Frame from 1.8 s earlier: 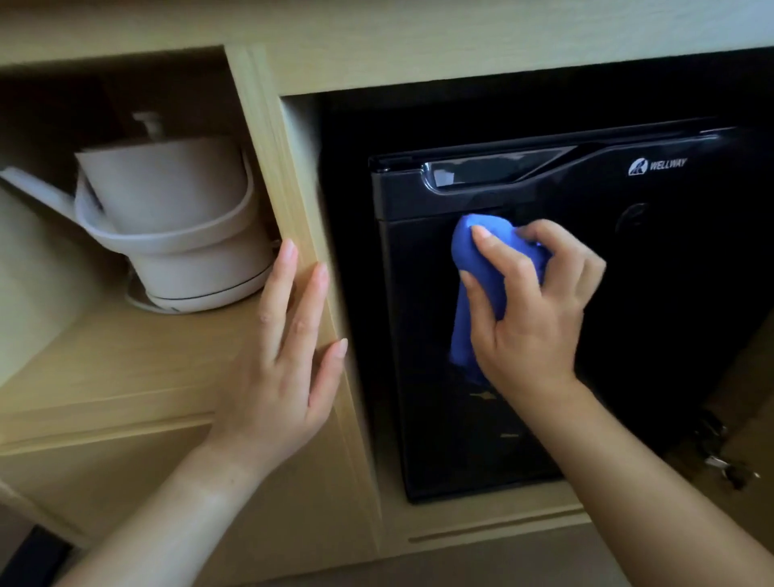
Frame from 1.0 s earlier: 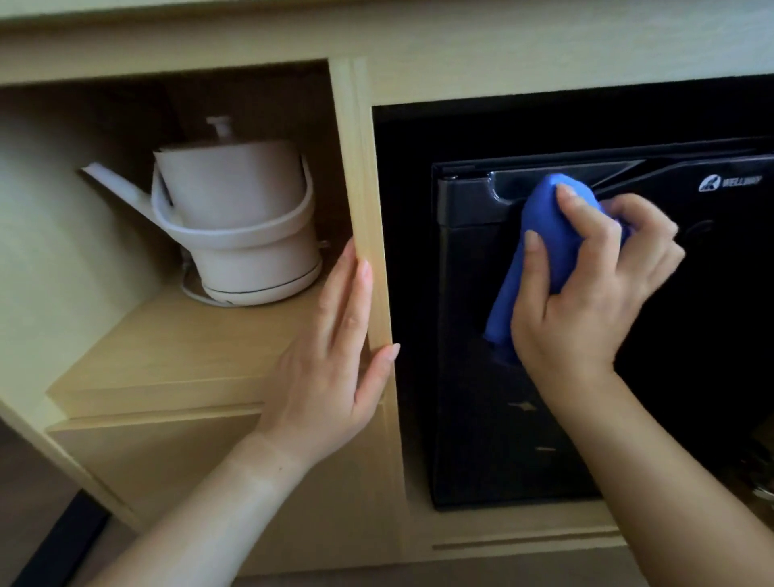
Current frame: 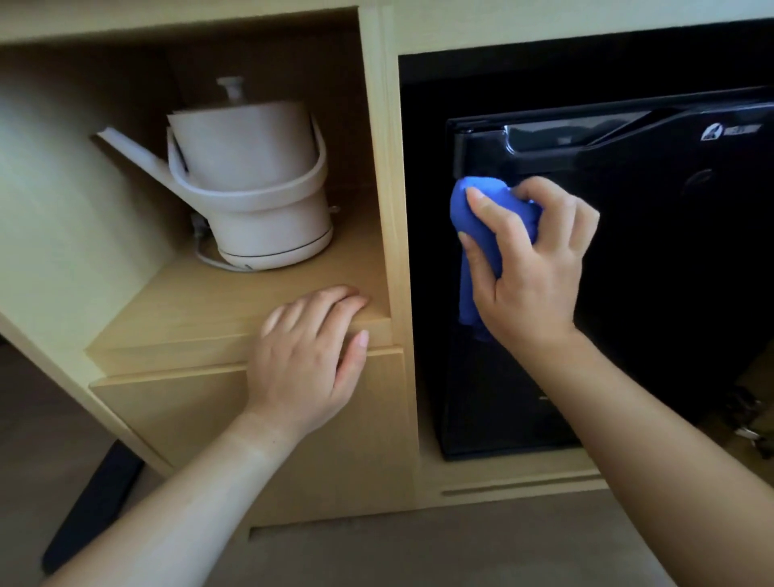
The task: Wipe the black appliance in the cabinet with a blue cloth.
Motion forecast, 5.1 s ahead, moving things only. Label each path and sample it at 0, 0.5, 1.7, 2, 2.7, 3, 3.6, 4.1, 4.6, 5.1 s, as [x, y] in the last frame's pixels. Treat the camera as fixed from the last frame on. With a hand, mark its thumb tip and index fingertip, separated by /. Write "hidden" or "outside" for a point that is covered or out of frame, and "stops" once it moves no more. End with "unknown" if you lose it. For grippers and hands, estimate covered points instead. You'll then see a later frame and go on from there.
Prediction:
blue cloth: [487, 242] [468, 253] [543, 334] [559, 324] [561, 320] [560, 342] [583, 352] [535, 291] [526, 401] [516, 401]
left hand: [362, 324]/[359, 297] [362, 330]/[360, 301] [374, 329]/[371, 298] [436, 288]/[433, 255] [563, 223]/[602, 171] [563, 219]/[603, 173] [558, 230]/[596, 184] [507, 218]/[543, 141] [533, 263]/[585, 206] [536, 265]/[581, 216]
right hand: [473, 221]/[486, 189] [457, 230]/[471, 201] [566, 318]/[596, 306] [588, 309]/[615, 303] [584, 306]/[615, 304] [592, 330]/[616, 328] [614, 339]/[638, 331] [557, 275]/[598, 271] [552, 390]/[571, 389] [548, 391]/[569, 397]

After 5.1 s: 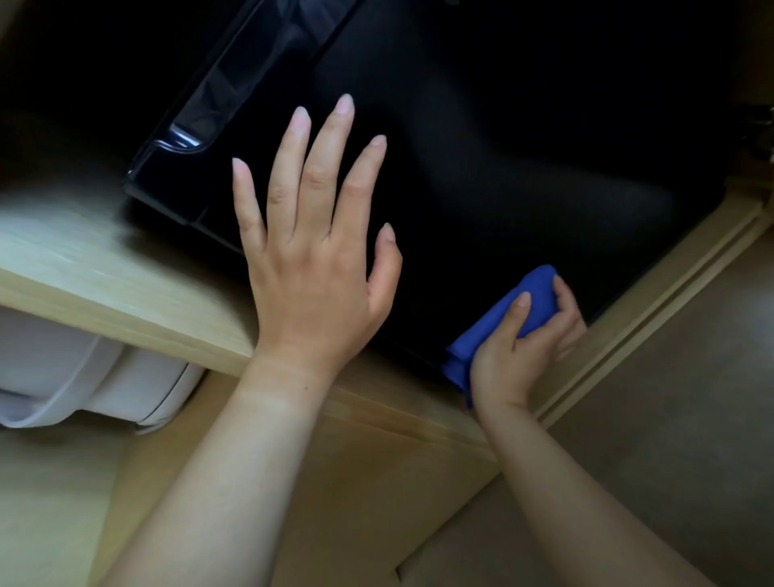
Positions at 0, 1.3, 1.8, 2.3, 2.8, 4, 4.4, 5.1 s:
blue cloth: [503, 327] [577, 319] [579, 279] [539, 358] [436, 353] [497, 380] [506, 379] [511, 349]
left hand: [372, 216]/[363, 128] [458, 274]/[455, 225] [460, 288]/[455, 229] [366, 426]/[358, 381] [302, 420]/[260, 390] [355, 368]/[347, 332] [357, 367]/[346, 333] [363, 367]/[351, 332]
right hand: [524, 296]/[553, 281] [600, 292]/[620, 281] [608, 243]/[628, 231] [544, 319]/[565, 287] [426, 336]/[443, 302] [520, 352]/[543, 339] [529, 354]/[553, 344] [527, 323]/[554, 308]

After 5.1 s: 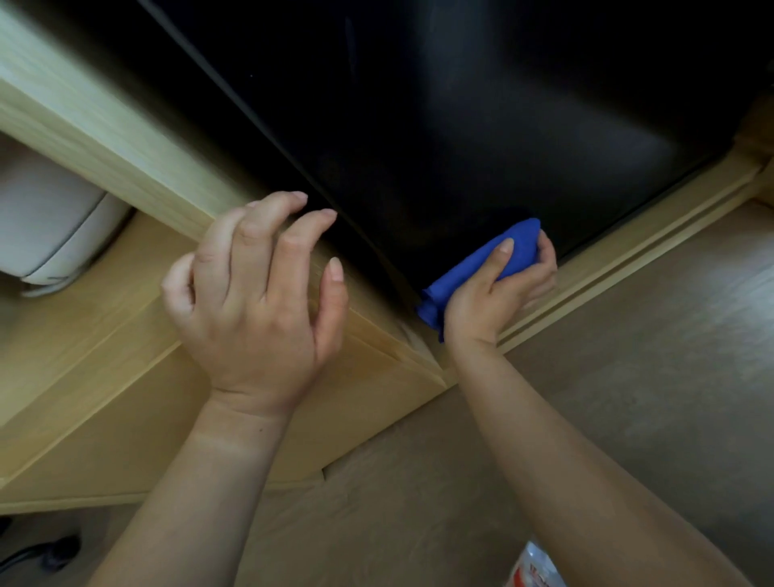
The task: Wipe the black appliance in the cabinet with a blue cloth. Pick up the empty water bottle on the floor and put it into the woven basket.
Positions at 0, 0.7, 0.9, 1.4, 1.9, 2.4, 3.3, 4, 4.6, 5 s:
blue cloth: [481, 271] [604, 220] [640, 194] [671, 160] [676, 112] outside hidden hidden hidden hidden
left hand: [320, 244]/[310, 199] [508, 193]/[508, 138] [527, 179]/[520, 125] [523, 176]/[518, 130] [532, 176]/[524, 114] [479, 77]/outside unknown
right hand: [506, 244]/[536, 235] [653, 177]/[674, 174] [697, 151]/[715, 151] [743, 104]/[760, 102] [752, 32]/outside outside unknown

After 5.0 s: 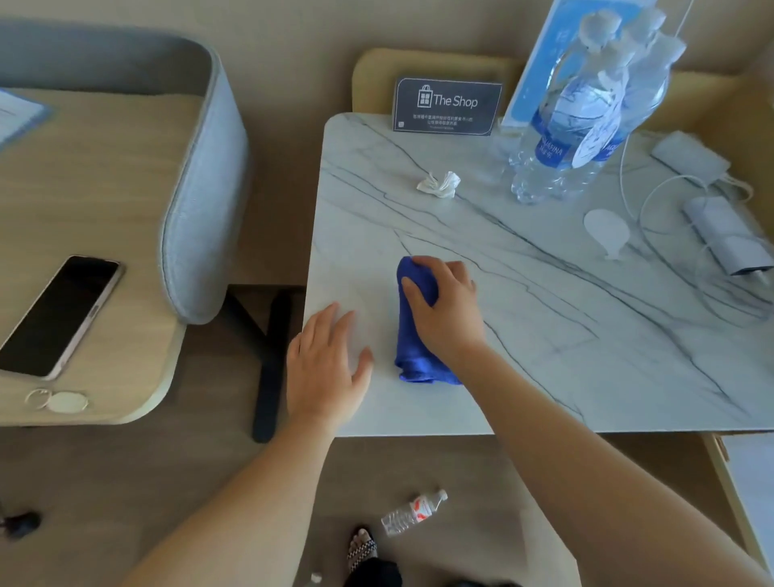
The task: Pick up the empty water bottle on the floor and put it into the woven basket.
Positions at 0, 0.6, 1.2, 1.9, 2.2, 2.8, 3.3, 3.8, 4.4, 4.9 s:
slim empty bottle with blue label: outside outside outside outside outside outside outside outside [354, 584] outside
left hand: [364, 349]/[349, 318] [358, 345]/[350, 312] [373, 463]/[362, 411] outside outside outside outside outside outside outside
right hand: [411, 280]/[413, 260] [402, 304]/[410, 271] [465, 501]/[499, 430] outside outside outside outside outside outside outside

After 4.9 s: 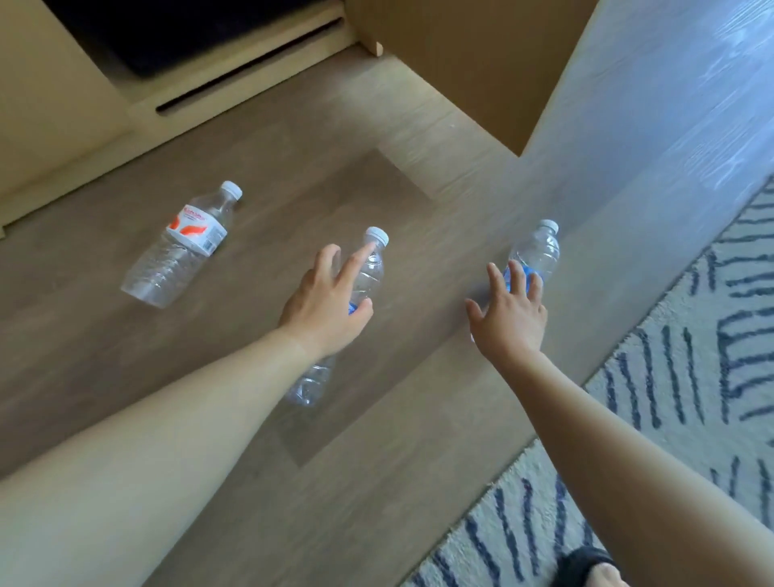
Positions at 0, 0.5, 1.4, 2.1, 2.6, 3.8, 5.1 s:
slim empty bottle with blue label: [342, 315] [288, 369] [253, 407] [141, 457] hidden hidden hidden
dented empty bottle with blue label: [520, 276] [401, 372] [372, 406] [389, 380] hidden hidden hidden
left hand: [364, 298]/[367, 241] [301, 355]/[296, 300] [257, 395]/[236, 343] [127, 384]/[88, 235] unknown
right hand: [474, 298]/[495, 263] [375, 443]/[365, 384] [341, 388]/[346, 337] [312, 299]/[340, 190] unknown

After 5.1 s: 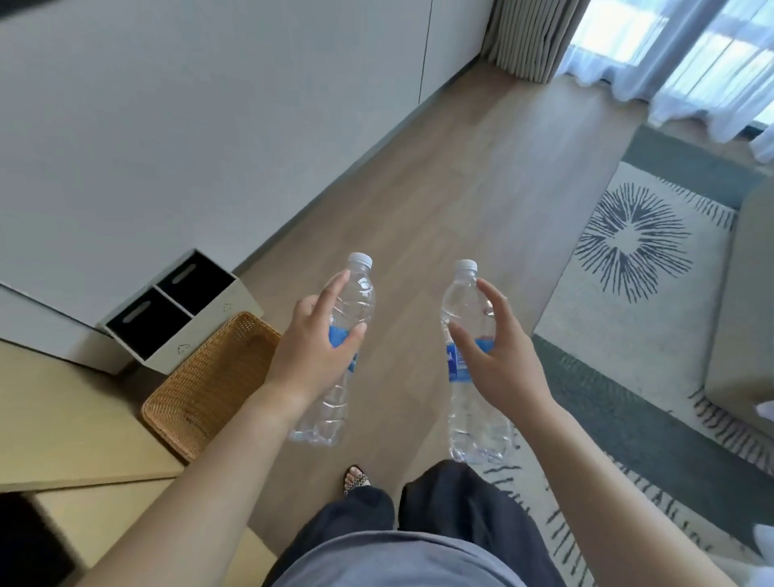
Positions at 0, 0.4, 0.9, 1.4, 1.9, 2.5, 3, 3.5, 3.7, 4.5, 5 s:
slim empty bottle with blue label: [337, 349] [302, 256] [233, 242] [121, 301] [115, 310] [208, 372] [219, 392] stops
dented empty bottle with blue label: [474, 361] [430, 241] [347, 216] [236, 214] [197, 262] [225, 336] [256, 357] [247, 370] [246, 379] [212, 371] [212, 371]
left hand: [362, 319]/[348, 266] [316, 246]/[283, 208] [237, 253]/[188, 234] [134, 311]/[85, 315] [136, 327]/[96, 341] [214, 376]/[192, 401] [224, 403]/[207, 425] [229, 428]/[224, 441] [227, 428]/[224, 438] [189, 389]/[178, 406] [120, 330]/[93, 353]
right hand: [451, 319]/[478, 276] [411, 208]/[426, 174] [319, 202]/[312, 173] [200, 211]/[180, 184] [168, 269]/[144, 257] [208, 346]/[187, 341] [243, 367]/[224, 364] [234, 381]/[216, 378] [233, 390]/[214, 387] [185, 364]/[164, 360] [133, 296]/[101, 291]

